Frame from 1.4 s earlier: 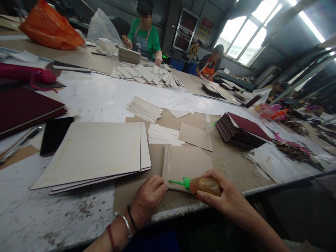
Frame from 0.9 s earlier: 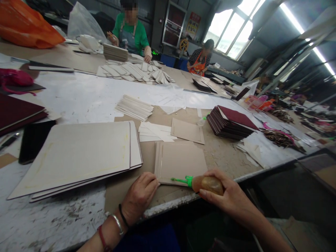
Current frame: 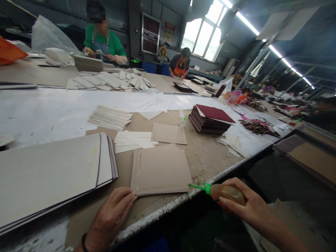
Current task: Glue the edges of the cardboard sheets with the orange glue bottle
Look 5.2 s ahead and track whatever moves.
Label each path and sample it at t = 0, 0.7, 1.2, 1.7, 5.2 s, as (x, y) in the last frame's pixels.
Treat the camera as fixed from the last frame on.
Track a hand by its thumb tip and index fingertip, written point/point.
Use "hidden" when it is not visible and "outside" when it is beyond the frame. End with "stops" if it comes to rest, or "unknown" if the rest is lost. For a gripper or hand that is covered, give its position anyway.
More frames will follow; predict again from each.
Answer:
orange glue bottle with green nozzle: (226, 194) (211, 162) (223, 182) (216, 175) (191, 166)
right hand: (221, 198)/(222, 192) (206, 165)/(209, 160) (219, 187)/(220, 180) (223, 169)/(214, 165) (187, 171)/(191, 158)

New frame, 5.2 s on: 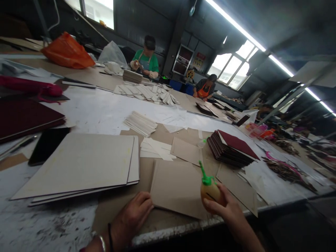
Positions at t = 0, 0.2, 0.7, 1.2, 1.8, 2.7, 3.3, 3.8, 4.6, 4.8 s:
orange glue bottle with green nozzle: (210, 193) (193, 194) (186, 177) (186, 174) (186, 177) (185, 181) (188, 206) (199, 219) (247, 242) (244, 225)
left hand: (150, 205)/(154, 208) (149, 205)/(153, 210) (148, 204)/(151, 211) (148, 204)/(151, 212) (149, 204)/(151, 210) (149, 204)/(151, 211) (150, 206)/(153, 209) (150, 208)/(154, 208) (150, 211)/(154, 207) (151, 212)/(155, 208)
right hand: (206, 198)/(210, 185) (190, 200)/(192, 183) (182, 181)/(186, 169) (182, 178)/(184, 169) (183, 181)/(184, 173) (182, 185)/(184, 177) (183, 211)/(183, 202) (195, 224)/(194, 214) (241, 245)/(239, 233) (238, 225)/(238, 215)

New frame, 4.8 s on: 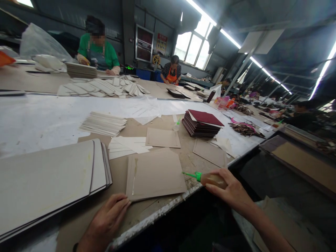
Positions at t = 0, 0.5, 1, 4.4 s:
orange glue bottle with green nozzle: (213, 181) (201, 165) (213, 187) (189, 154)
left hand: (125, 208)/(131, 202) (126, 207)/(131, 201) (127, 209)/(132, 203) (133, 205)/(135, 189)
right hand: (208, 183)/(208, 175) (198, 169)/(199, 163) (210, 191)/(208, 184) (225, 185)/(225, 177)

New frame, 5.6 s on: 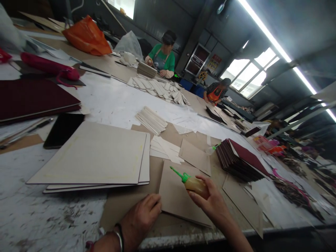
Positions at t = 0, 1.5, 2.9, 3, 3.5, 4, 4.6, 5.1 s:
orange glue bottle with green nozzle: (196, 185) (192, 183) (212, 228) (221, 233) outside (231, 200) (245, 231) (234, 242)
left hand: (158, 208)/(164, 205) (159, 208)/(162, 210) (159, 214)/(163, 212) (160, 215)/(163, 211) (160, 218)/(165, 212) (150, 217)/(159, 210) (160, 219)/(165, 213) (161, 215)/(163, 213)
right hand: (193, 191)/(196, 178) (189, 186)/(189, 179) (211, 237)/(207, 224) (219, 241)/(215, 229) outside/(242, 243) (228, 203)/(228, 194) (243, 237)/(239, 227) (231, 250)/(227, 232)

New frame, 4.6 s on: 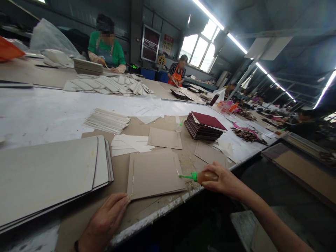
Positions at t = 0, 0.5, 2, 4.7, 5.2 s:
orange glue bottle with green nozzle: (207, 178) (198, 190) (195, 163) (192, 165) (192, 165)
right hand: (205, 183)/(202, 177) (195, 197)/(192, 186) (194, 164)/(197, 158) unknown

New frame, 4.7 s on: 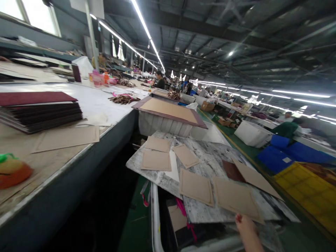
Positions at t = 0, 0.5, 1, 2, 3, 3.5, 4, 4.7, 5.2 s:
orange glue bottle with green nozzle: (12, 172) (12, 172) (12, 172) outside outside outside outside outside outside
tan cardboard sheet: (236, 198) (228, 192) hidden hidden hidden hidden hidden hidden hidden

